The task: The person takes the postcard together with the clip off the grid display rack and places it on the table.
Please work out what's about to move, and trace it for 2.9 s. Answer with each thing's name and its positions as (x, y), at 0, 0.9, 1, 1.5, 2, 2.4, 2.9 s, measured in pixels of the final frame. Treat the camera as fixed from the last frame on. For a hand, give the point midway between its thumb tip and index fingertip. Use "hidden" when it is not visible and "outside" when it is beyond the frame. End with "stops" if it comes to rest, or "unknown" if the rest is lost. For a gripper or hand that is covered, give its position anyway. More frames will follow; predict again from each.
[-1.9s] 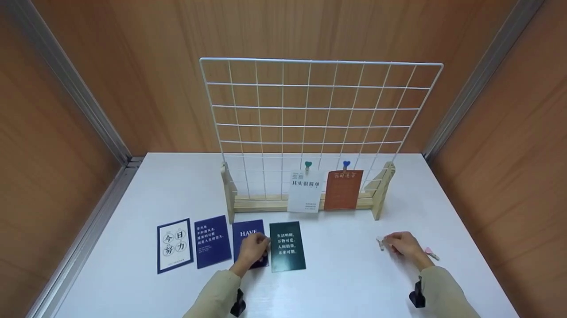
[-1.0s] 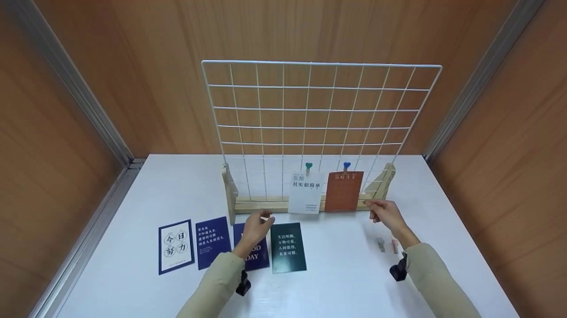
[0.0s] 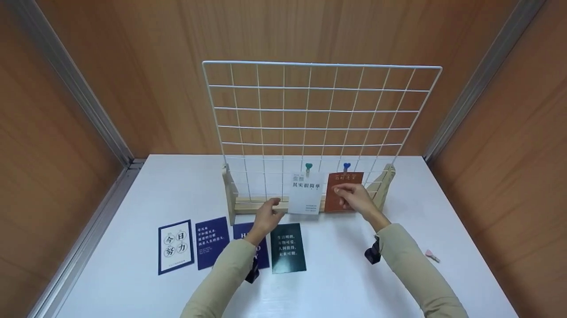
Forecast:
left hand: (278, 205) (284, 196) (284, 196) (289, 191) stops
right hand: (331, 190) (316, 175) (315, 174) (309, 169) (306, 167) stops

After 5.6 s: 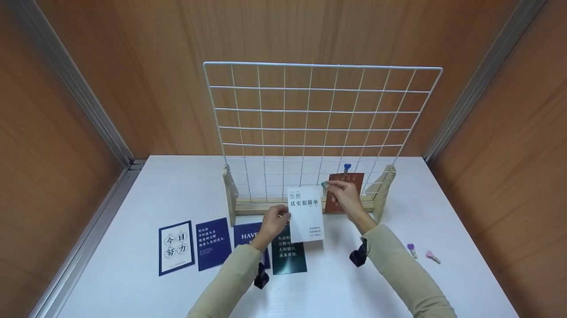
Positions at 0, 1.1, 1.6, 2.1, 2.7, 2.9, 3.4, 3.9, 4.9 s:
white postcard with dark text: (306, 214) (315, 233) (319, 245) (321, 248) stops
wooden clip with green heart: (324, 187) (361, 216) (369, 229) (373, 241) (373, 245) stops
left hand: (287, 213) (296, 231) (300, 241) (302, 244) (302, 246) (301, 245) (296, 229) (300, 214) (314, 197)
right hand: (322, 185) (359, 213) (366, 227) (370, 238) (368, 243) (369, 242) (371, 229) (368, 203) (351, 167)

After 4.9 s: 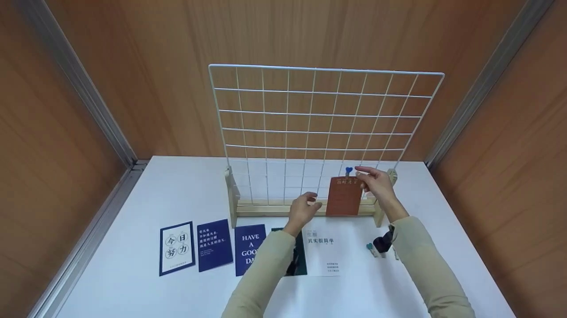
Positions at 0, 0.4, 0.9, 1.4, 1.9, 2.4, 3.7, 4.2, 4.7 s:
orange-red postcard: (345, 196) (345, 196) (345, 196) (345, 196) (344, 197) (345, 198) (346, 204) (345, 209) (345, 224)
wooden clip with blue heart: (348, 172) (348, 172) (348, 172) (348, 172) (348, 172) (348, 172) (348, 171) (351, 173) (354, 183)
left hand: (315, 199) (320, 197) (323, 194) (326, 191) (329, 188) (329, 190) (326, 193) (325, 198) (323, 213)

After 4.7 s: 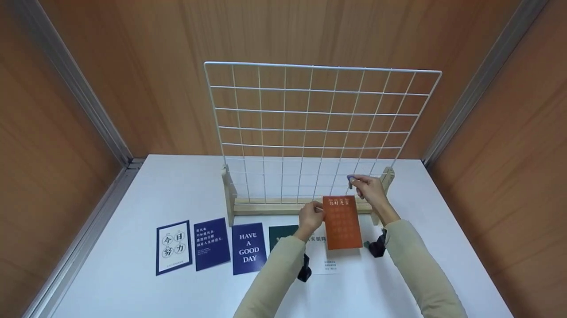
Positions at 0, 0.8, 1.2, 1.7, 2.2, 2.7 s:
orange-red postcard: (342, 222) (347, 244) (350, 249) stops
wooden clip with blue heart: (351, 181) (366, 205) (373, 215) (377, 223) (378, 227) (379, 232)
left hand: (321, 211) (325, 233) (328, 237) (328, 238) (328, 236) (327, 233)
right hand: (347, 179) (363, 203) (369, 212) (373, 220) (374, 224) (375, 232)

